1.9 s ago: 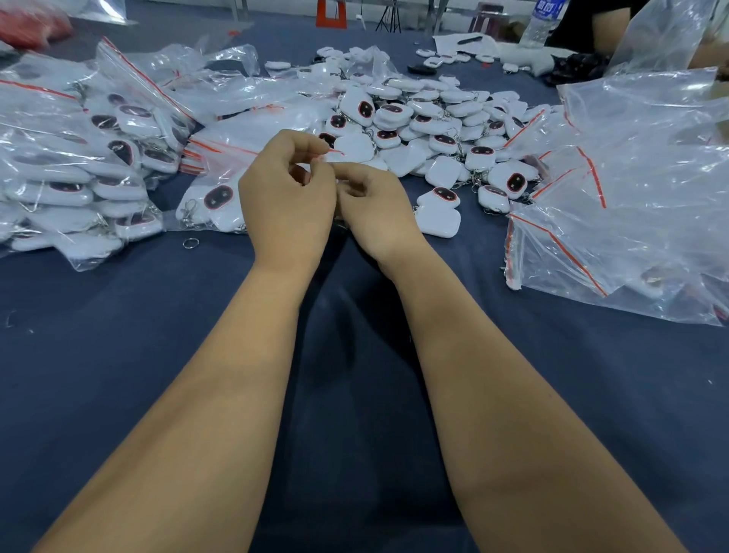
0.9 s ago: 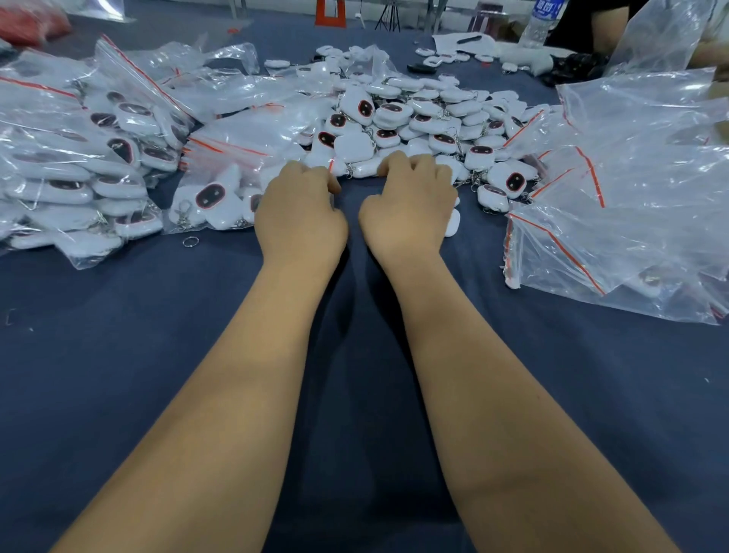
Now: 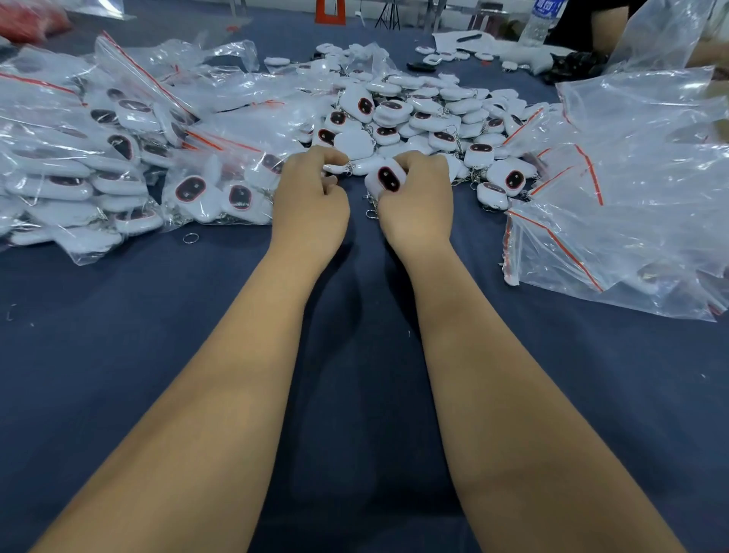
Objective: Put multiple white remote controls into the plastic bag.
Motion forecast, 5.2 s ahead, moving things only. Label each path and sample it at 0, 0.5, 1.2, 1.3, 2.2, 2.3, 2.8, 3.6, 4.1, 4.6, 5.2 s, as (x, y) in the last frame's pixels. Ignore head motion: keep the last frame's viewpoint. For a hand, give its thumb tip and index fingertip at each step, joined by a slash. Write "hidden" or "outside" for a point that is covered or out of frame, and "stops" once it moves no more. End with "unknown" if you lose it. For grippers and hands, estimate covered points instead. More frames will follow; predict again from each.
white keychain remote: (385, 180) (356, 166) (350, 177) (350, 175) (350, 177) (350, 177) (349, 178) (353, 160) (368, 134) (345, 140) hidden
left hand: (320, 191)/(347, 157) (318, 172)/(333, 153) (338, 182)/(347, 167) (337, 179)/(347, 158) (338, 178)/(353, 157) (337, 176)/(352, 158) (338, 179)/(349, 170) (315, 185)/(310, 156) (321, 179)/(316, 148) (324, 163)/(310, 135) (338, 174)/(350, 161)
right hand: (383, 186)/(388, 165) (347, 185)/(358, 153) (349, 198)/(344, 172) (351, 189)/(340, 169) (358, 186)/(341, 170) (356, 184)/(339, 168) (356, 185)/(346, 172) (351, 177)/(354, 164) (359, 159)/(370, 143) (342, 161)/(350, 164) (374, 187)/(354, 180)

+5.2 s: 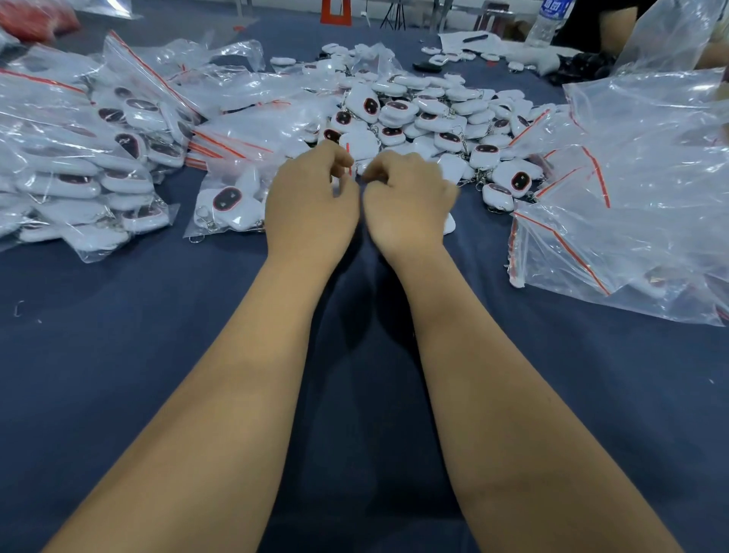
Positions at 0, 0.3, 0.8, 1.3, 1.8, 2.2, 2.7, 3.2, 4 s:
clear zip bag with white remotes: (245, 194) (217, 195) (229, 196) (229, 196) (229, 196) (229, 196) (229, 196) (229, 196) (218, 196)
white keychain remote: (450, 223) (424, 209) (382, 184) (377, 168) (362, 186) (353, 187) (357, 186) (350, 187) (375, 159)
left hand: (342, 173)/(354, 161) (295, 205)/(304, 171) (342, 179)/(364, 149) (349, 199)/(366, 178) (342, 194)/(351, 166) (342, 190)/(354, 169) (352, 186)/(357, 171) (341, 186)/(346, 170) (319, 198)/(304, 168)
right hand: (378, 186)/(358, 180) (397, 206)/(407, 177) (388, 164)/(373, 165) (375, 179)/(377, 150) (355, 196)/(357, 169) (360, 194)/(342, 174) (369, 187)/(350, 174) (360, 188)/(343, 173) (378, 160)/(387, 155)

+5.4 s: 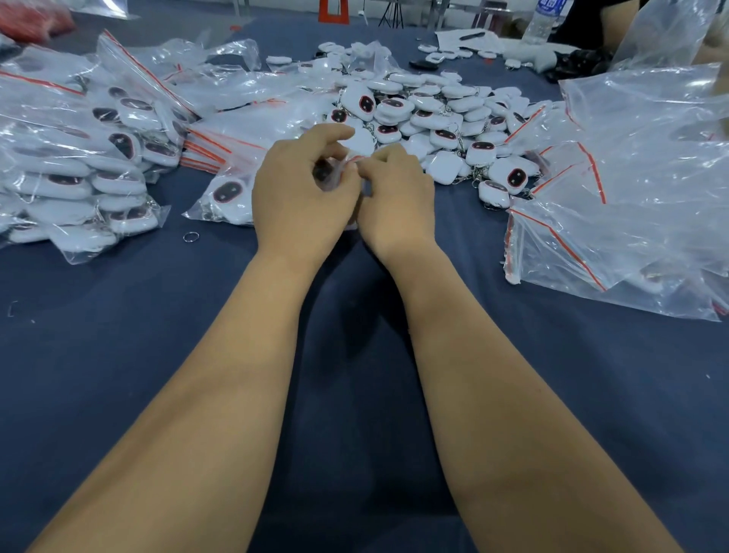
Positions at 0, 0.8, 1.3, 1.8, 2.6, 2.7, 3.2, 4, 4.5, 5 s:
clear zip bag with white remotes: (239, 192) (221, 198) (222, 200) (222, 200) (222, 200) (222, 200) (222, 200) (222, 200) (222, 200) (216, 201)
white keychain remote: (493, 195) (435, 193) (401, 192) (383, 173) (355, 175) (356, 175) (358, 180) (360, 186) (396, 170) (363, 146)
left hand: (350, 165)/(356, 129) (315, 193)/(321, 187) (352, 188)/(383, 151) (342, 180)/(347, 146) (346, 184)/(357, 159) (347, 184)/(359, 158) (349, 184)/(363, 160) (355, 178)/(366, 158) (320, 151)/(337, 136) (283, 179)/(276, 177)
right hand: (360, 180)/(347, 171) (427, 195)/(444, 175) (404, 197)/(419, 189) (379, 179)/(386, 165) (355, 196)/(357, 172) (360, 194)/(354, 171) (366, 189)/(356, 173) (367, 184)/(358, 175) (395, 163)/(397, 168) (360, 146)/(368, 130)

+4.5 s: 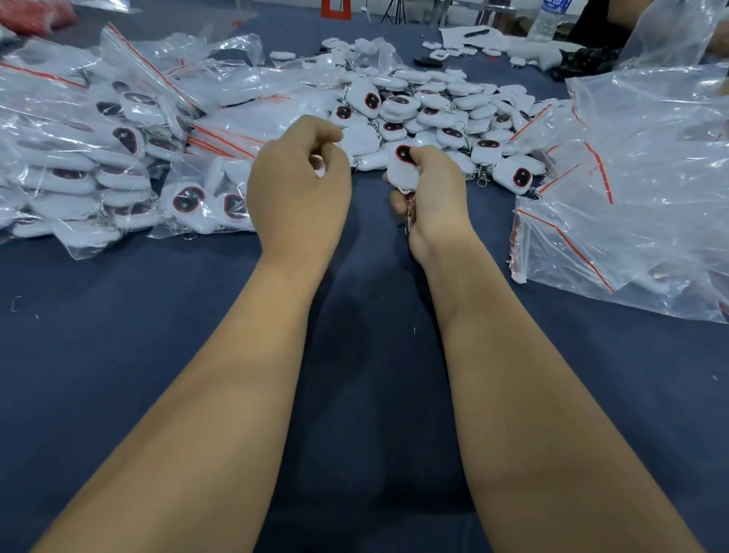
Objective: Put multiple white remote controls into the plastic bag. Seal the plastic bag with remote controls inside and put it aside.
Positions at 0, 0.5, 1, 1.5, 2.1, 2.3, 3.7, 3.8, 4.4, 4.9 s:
clear zip bag with white remotes: (219, 195) (221, 196) (235, 196) (307, 185) (374, 210) (363, 221) (353, 218) stops
white keychain remote: (402, 166) (370, 142) (335, 171) (325, 175) (409, 175) (388, 188) hidden hidden hidden hidden
left hand: (326, 147)/(344, 132) (288, 175)/(280, 173) (311, 128)/(323, 124) (271, 139)/(296, 118) (333, 145)/(349, 157) (356, 139)/(377, 176) (301, 149)/(305, 149) (299, 147)/(305, 148) (320, 151)/(323, 154) (344, 146)/(340, 154)
right hand: (401, 160)/(403, 165) (366, 142)/(375, 126) (340, 176)/(336, 177) (351, 172)/(337, 183) (416, 149)/(432, 130) (387, 150)/(404, 125) (392, 152)/(391, 162) (386, 155)/(383, 168) (375, 158)/(381, 161) (368, 158)/(374, 159)

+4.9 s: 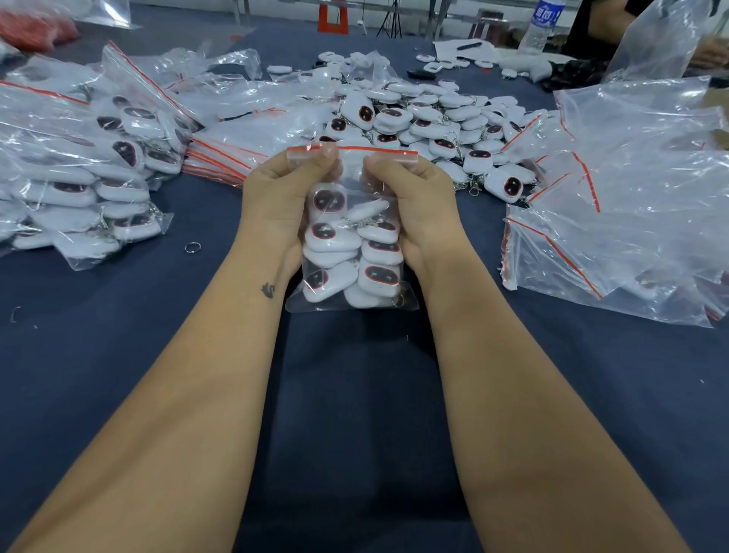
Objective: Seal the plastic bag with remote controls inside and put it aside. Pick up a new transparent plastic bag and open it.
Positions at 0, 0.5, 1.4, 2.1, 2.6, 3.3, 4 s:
clear zip bag with white remotes: (351, 230) (351, 237) (135, 188) (108, 211) stops
empty clear zip bag: hidden hidden (225, 125) (256, 126) (308, 140) (344, 160) (334, 163)
left hand: (338, 158)/(334, 166) (351, 174)/(340, 161) outside (270, 187)/(269, 154) (339, 155)/(339, 161) (354, 178)/(360, 170) (351, 196)/(366, 192)
right hand: (361, 170)/(367, 171) (350, 178)/(379, 148) (129, 264)/(123, 173) (377, 185)/(357, 165) (338, 194)/(324, 182) (368, 185)/(370, 174) (359, 184)/(366, 177)

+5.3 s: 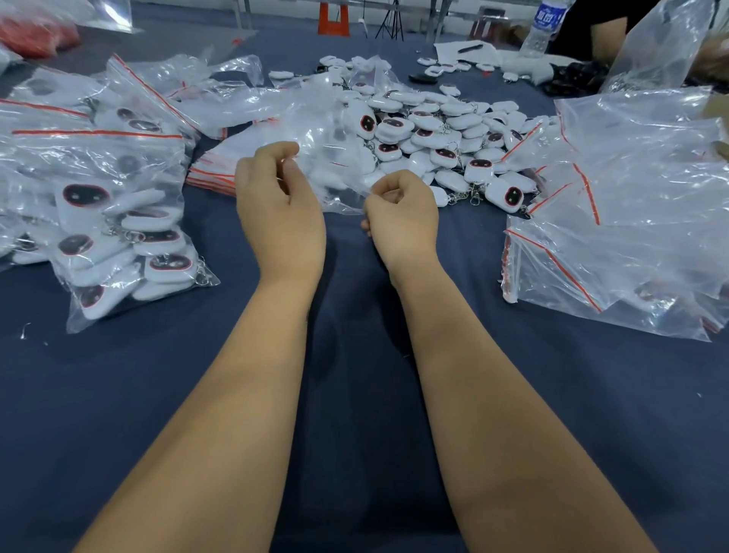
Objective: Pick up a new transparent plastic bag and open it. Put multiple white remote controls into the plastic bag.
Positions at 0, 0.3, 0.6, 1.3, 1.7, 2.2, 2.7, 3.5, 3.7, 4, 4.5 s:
empty clear zip bag: (328, 160) (340, 188) (335, 181) (290, 178) (295, 187) (302, 171) (269, 191) (276, 184) stops
white keychain remote: (440, 196) (440, 196) (432, 199) (415, 206) (406, 211) (383, 187) (356, 177) (355, 189) (354, 190) (353, 190) (353, 197)
left hand: (284, 163)/(296, 147) (347, 194)/(353, 171) (299, 192)/(316, 157) (266, 191)/(270, 135) (298, 195)/(284, 162) (318, 200)/(334, 192) (338, 208)/(322, 169) (343, 204)/(356, 197) (345, 196)/(356, 196) (347, 187)/(355, 182) (347, 191)/(362, 198)
right hand: (375, 208)/(370, 196) (381, 187)/(374, 193) (375, 206)/(362, 183) (397, 210)/(408, 173) (402, 218)/(403, 191) (378, 192)/(383, 169) (351, 185)/(347, 171) (353, 207)/(357, 187) (353, 208)/(357, 186) (349, 199)/(353, 186) (357, 190)/(351, 193)

